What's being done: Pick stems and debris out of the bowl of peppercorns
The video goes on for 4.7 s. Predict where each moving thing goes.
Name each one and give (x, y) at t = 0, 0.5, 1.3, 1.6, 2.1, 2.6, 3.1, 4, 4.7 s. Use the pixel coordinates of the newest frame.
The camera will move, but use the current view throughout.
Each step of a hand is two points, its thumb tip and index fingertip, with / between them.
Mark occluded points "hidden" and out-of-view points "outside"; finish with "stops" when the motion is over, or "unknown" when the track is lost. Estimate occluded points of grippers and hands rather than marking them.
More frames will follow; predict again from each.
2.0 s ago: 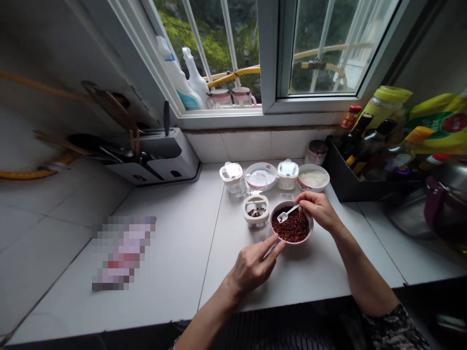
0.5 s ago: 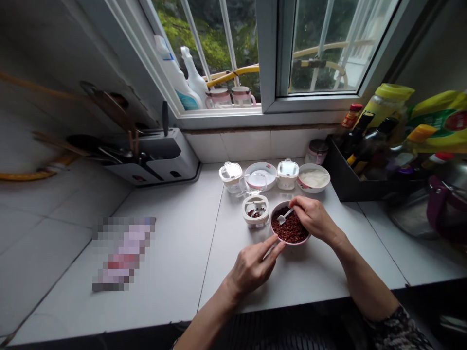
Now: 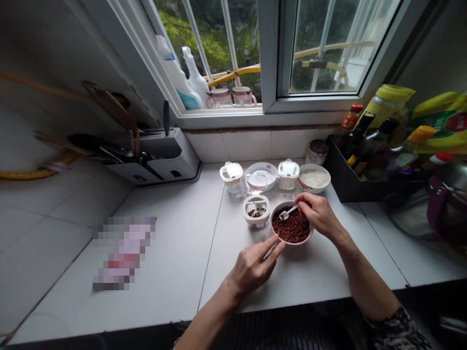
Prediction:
small white plastic spoon: (287, 213) (285, 215) (268, 205) (289, 210) (285, 215) (285, 213) (287, 213) (286, 210) (264, 209)
right hand: (301, 202)/(294, 206) (299, 203)/(294, 207) (291, 206)/(281, 205) (301, 200)/(296, 204) (296, 206)/(291, 210) (298, 203)/(293, 207) (299, 203)/(294, 207) (298, 201)/(295, 203) (280, 213)/(268, 212)

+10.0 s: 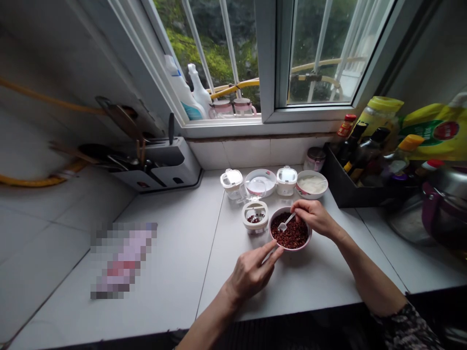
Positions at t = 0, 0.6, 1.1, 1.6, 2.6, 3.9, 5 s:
small white plastic spoon: (286, 223) (286, 220) (265, 210) (287, 221) (288, 220) (264, 213) (283, 218)
right hand: (296, 209)/(292, 215) (296, 206)/(294, 208) (283, 209)/(276, 208) (297, 208)/(292, 213) (297, 208)/(292, 213) (285, 219)/(272, 216) (296, 207)/(290, 211)

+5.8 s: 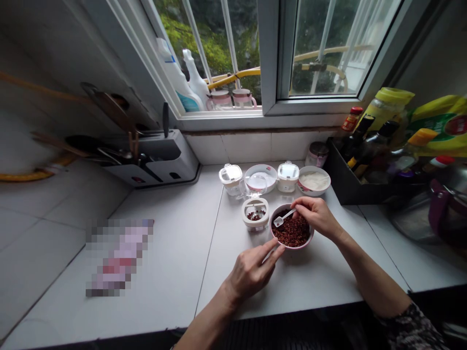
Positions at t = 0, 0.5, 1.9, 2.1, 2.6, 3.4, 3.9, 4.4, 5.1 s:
small white plastic spoon: (283, 219) (284, 219) (283, 211) (272, 204) (287, 216) (285, 221) (285, 223) (283, 223) (286, 219)
right hand: (295, 206)/(290, 210) (295, 207)/(290, 212) (298, 200)/(294, 202) (293, 201)/(285, 200) (304, 204)/(296, 207) (299, 207)/(292, 210) (297, 210)/(291, 214) (296, 211)/(290, 216) (298, 206)/(294, 208)

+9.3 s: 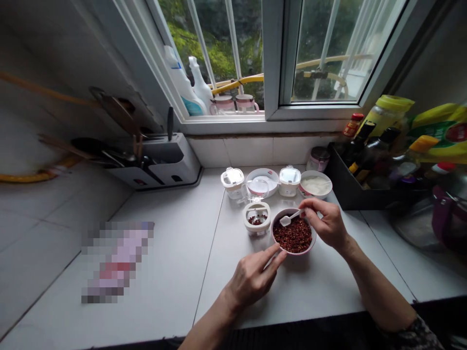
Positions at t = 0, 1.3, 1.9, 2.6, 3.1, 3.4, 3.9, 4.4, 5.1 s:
small white plastic spoon: (290, 218) (293, 223) (289, 223) (285, 211) (265, 211) (291, 217) (285, 221) (287, 219) (264, 217)
right hand: (306, 208)/(298, 211) (304, 210)/(298, 213) (302, 209)/(297, 211) (300, 201)/(297, 201) (285, 219)/(273, 218) (303, 205)/(297, 209) (298, 210)/(292, 214) (300, 206)/(296, 208) (283, 222)/(269, 221)

